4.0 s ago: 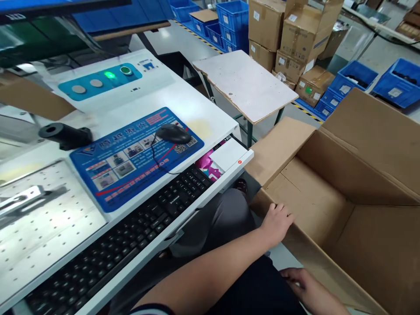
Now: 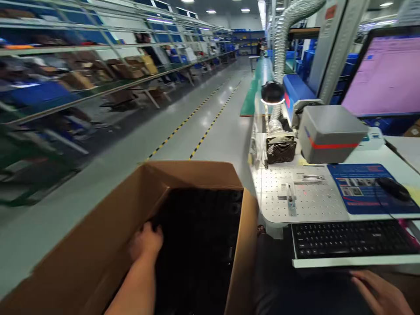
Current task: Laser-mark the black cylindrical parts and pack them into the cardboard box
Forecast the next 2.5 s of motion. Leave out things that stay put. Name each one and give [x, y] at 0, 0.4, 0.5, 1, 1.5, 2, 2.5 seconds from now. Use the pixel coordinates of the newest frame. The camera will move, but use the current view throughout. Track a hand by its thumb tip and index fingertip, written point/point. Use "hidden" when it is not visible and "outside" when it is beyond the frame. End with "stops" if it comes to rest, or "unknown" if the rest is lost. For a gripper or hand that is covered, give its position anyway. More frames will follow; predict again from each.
black cylindrical part: hidden [223, 249] [267, 260] [335, 264] [310, 188] [305, 183] [305, 184]
black cylindrical part: hidden [207, 268] [253, 276] [317, 276] [229, 270] stops
left hand: [163, 224]/[158, 226] [219, 261]/[210, 252] [261, 273]/[254, 262] [332, 282]/[325, 261] [217, 265]/[211, 264] [218, 269]/[213, 268] [217, 269]/[214, 269]
right hand: [355, 284]/[351, 280] [309, 304]/[299, 254] outside/[290, 250] [332, 281]/[321, 254] [312, 195]/[305, 181] [307, 191]/[305, 180] [307, 192]/[310, 178]

